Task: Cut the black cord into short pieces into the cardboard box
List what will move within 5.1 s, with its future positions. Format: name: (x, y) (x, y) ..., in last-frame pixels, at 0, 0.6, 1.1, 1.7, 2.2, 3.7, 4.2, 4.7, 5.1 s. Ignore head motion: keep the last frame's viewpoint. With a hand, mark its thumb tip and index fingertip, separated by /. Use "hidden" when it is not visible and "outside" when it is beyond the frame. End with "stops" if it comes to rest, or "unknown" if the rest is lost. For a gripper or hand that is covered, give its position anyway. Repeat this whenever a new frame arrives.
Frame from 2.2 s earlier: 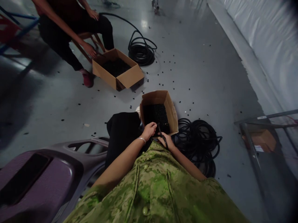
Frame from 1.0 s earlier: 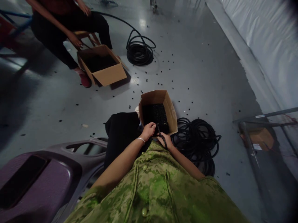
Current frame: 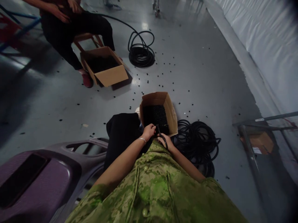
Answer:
black scissors: (160, 134) (160, 133) (159, 133) (158, 134) hidden (165, 136) (161, 133) stops
left hand: (155, 127)/(156, 129) (157, 128)/(158, 130) (156, 127)/(157, 130) (155, 127)/(156, 128) (156, 128)/(157, 131) (158, 123)/(160, 123) (152, 123)/(154, 123) (155, 126)/(157, 126) (155, 127)/(158, 127)

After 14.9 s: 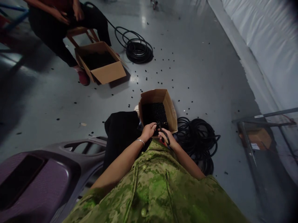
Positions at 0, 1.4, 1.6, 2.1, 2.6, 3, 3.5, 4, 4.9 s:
right hand: (159, 132)/(157, 130) (160, 126)/(159, 126) (158, 125)/(158, 125) (160, 125)/(161, 124) (157, 135)/(157, 131) (158, 135)/(158, 131) (158, 134)/(157, 131) (157, 134)/(157, 131) (158, 136)/(157, 134)

